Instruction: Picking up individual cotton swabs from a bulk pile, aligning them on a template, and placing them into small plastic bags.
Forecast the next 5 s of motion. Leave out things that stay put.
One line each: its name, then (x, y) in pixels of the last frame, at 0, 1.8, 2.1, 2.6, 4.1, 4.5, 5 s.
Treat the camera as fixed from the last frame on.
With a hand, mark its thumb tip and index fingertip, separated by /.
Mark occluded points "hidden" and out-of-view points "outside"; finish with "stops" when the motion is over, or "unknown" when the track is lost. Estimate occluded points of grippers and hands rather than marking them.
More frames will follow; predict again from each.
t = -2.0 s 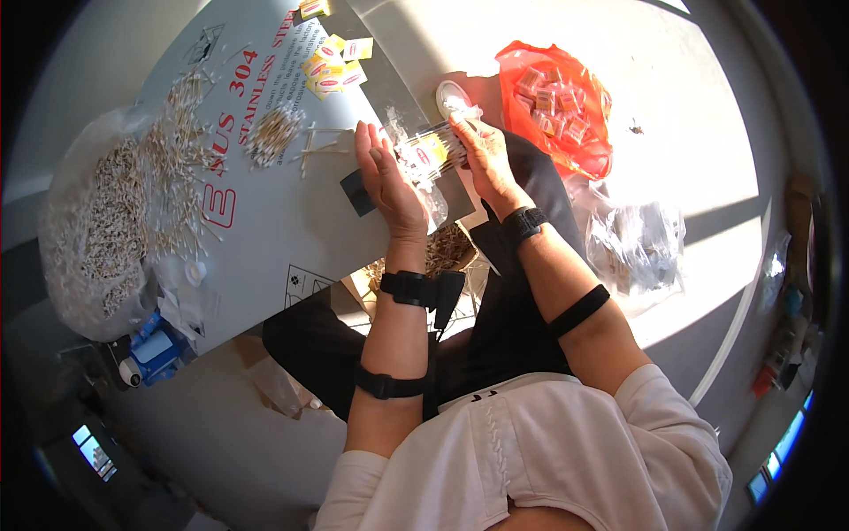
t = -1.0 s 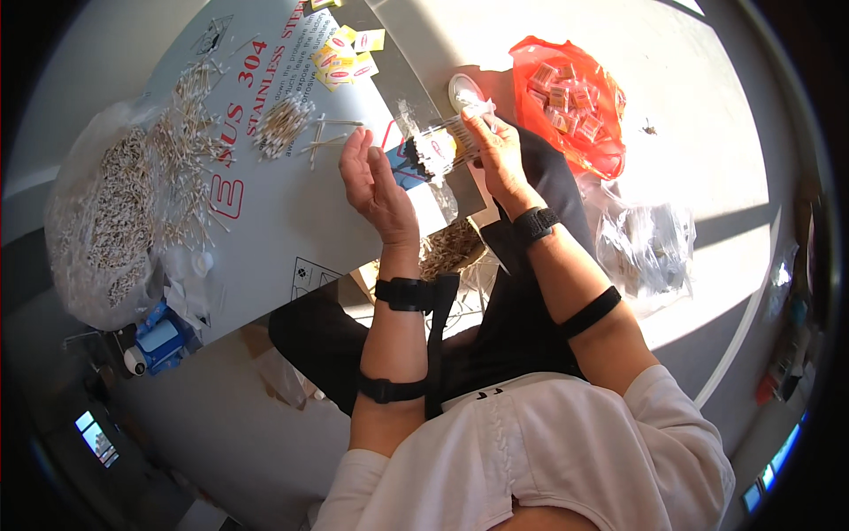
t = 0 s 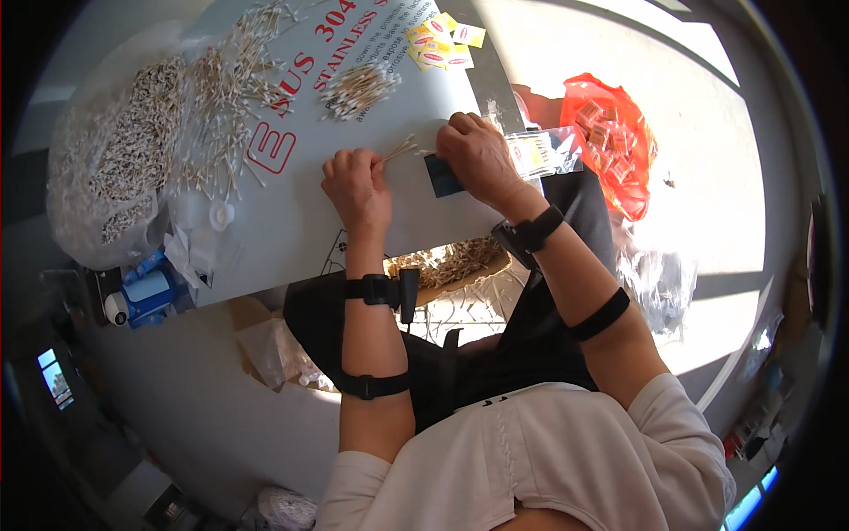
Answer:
row of cotton swabs: (402, 149) (413, 160) (409, 159) (397, 164) (409, 166) (412, 166) (417, 161)
left hand: (378, 164)/(375, 160) (388, 150)/(386, 146) (384, 151)/(380, 144) (404, 176)/(369, 144) (397, 185)/(396, 178) (395, 177)/(391, 170) (419, 173)/(399, 137)
right hand: (439, 153)/(447, 147) (458, 122)/(457, 121) (415, 114)/(411, 114) (422, 157)/(416, 148) (432, 181)/(437, 178) stops

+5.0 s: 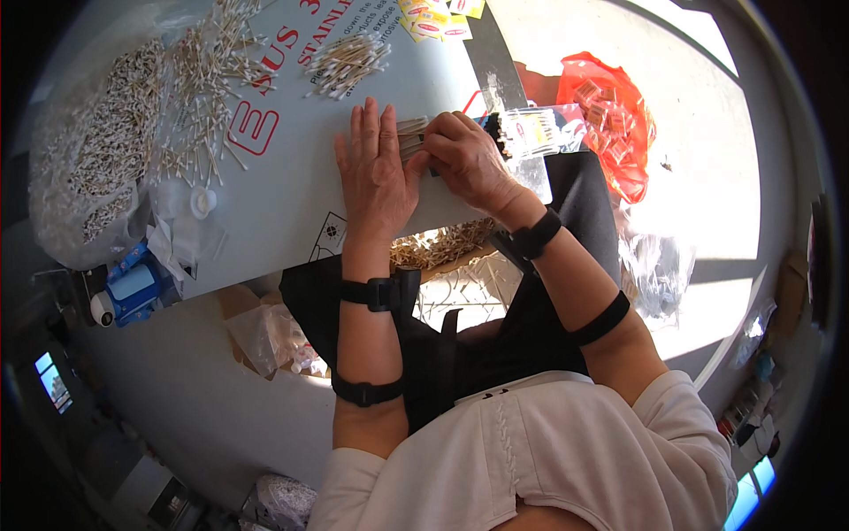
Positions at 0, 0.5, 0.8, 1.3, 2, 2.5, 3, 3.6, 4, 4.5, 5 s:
row of cotton swabs: (409, 138) (418, 144) (417, 143) (424, 148) (425, 146) (427, 147) (420, 145) (431, 145) (435, 140) (434, 132) (432, 131)
left hand: (410, 151)/(388, 113) (447, 179)/(399, 128) (455, 175)/(397, 127) unknown
right hand: (427, 160)/(431, 157) (437, 155)/(441, 149) (433, 141)/(425, 121) (428, 130)/(432, 129) (429, 119)/(433, 114) (432, 126)/(438, 127) (458, 113)/(444, 93) (485, 119)/(472, 96) (455, 136)/(449, 119) (448, 116)/(444, 107) (448, 114)/(443, 103)

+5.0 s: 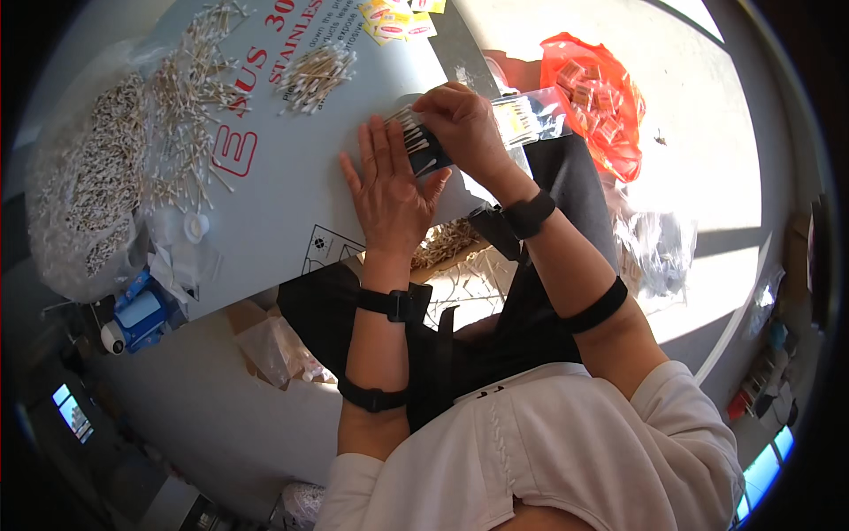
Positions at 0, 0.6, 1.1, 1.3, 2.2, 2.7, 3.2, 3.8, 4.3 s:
row of cotton swabs: (410, 133) (409, 135) (399, 141) (403, 143) (397, 148) (392, 145) (395, 146) (405, 145) (403, 147)
left hand: (447, 168)/(394, 123) (442, 167)/(393, 120) (360, 134)/(333, 110) (347, 143)/(332, 118) (387, 180)/(383, 177) (389, 172)/(385, 176) (421, 260)/(417, 241) (394, 149)/(349, 114) (320, 117)/(304, 106)
right hand: (424, 114)/(419, 103) (420, 114)/(423, 113) (420, 104)/(410, 83) (431, 106)/(418, 86) (418, 155)/(420, 151) (414, 157)/(422, 158) (426, 156)/(421, 151) (437, 114)/(427, 86) (435, 117)/(425, 96)

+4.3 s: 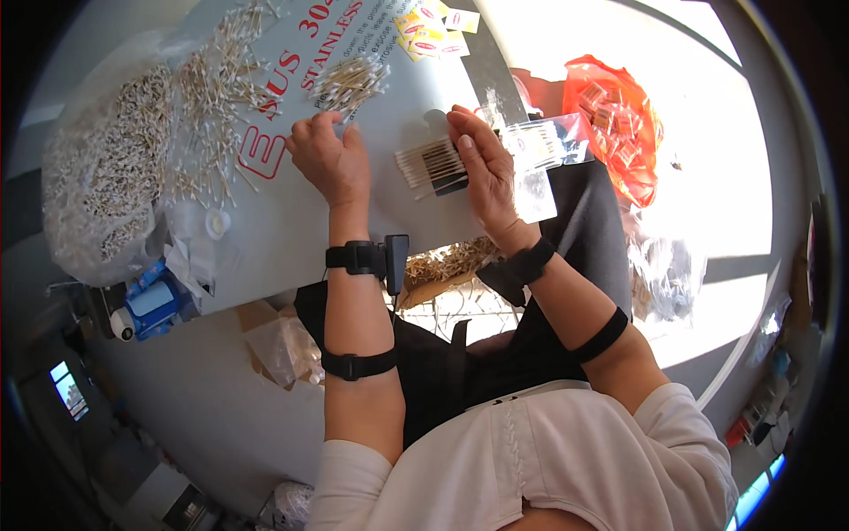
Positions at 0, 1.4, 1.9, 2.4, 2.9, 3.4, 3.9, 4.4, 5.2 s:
row of cotton swabs: (428, 165) (428, 165) (428, 165) (428, 165) (428, 165) (428, 165) (436, 159) (446, 167) (439, 168)
single cotton swab: hidden (387, 88) (436, 190) (441, 188) (441, 188) (441, 188) hidden hidden hidden
left hand: (350, 126)/(335, 114) (391, 111)/(380, 111) (409, 206)/(399, 203) (341, 119)/(336, 118) (353, 118)/(342, 115) (373, 120)/(367, 118) (406, 142)/(410, 132) (467, 200)/(421, 142) (411, 152)/(387, 127)
right hand: (464, 136)/(454, 114) (467, 131)/(455, 115) (474, 127)/(456, 111) (474, 126)/(456, 112) (474, 126)/(455, 112) (471, 125)/(455, 113) (469, 117)/(455, 100) (474, 126)/(459, 107) (458, 129)/(447, 108)

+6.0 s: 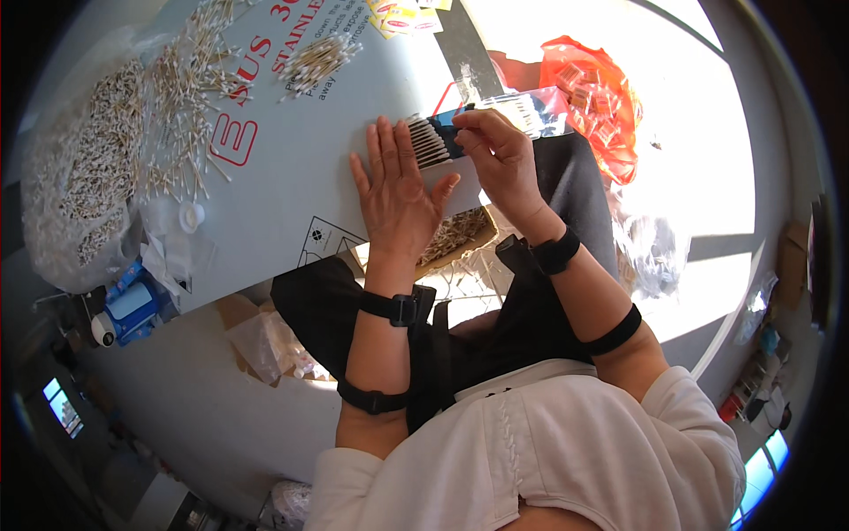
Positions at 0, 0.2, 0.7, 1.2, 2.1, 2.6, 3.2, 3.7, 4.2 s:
right hand: (463, 131)/(455, 122) (453, 134)/(449, 128) (456, 150)/(451, 146) (457, 153)/(446, 143) (456, 149)/(440, 135) (453, 147)/(438, 140) (448, 140)/(435, 131) (447, 125)/(430, 114) (442, 116)/(435, 116)

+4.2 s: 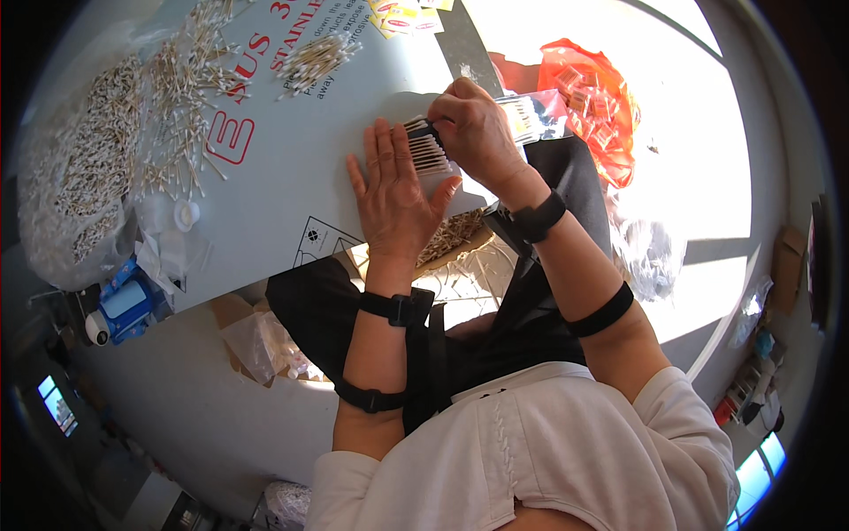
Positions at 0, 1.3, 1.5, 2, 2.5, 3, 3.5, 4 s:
left hand: (458, 178)/(394, 126) (453, 173)/(395, 128) (448, 173)/(394, 128) (422, 163)/(388, 126) (373, 141)/(343, 115) (436, 158)/(387, 113) (447, 177)/(398, 123) (449, 172)/(398, 120)
right hand: (441, 116)/(434, 117) (453, 117)/(455, 111) (492, 185)/(493, 183) (503, 225)/(492, 225) (443, 112)/(430, 86) (467, 110)/(454, 88) (482, 149)/(476, 135) (452, 165)/(441, 141)

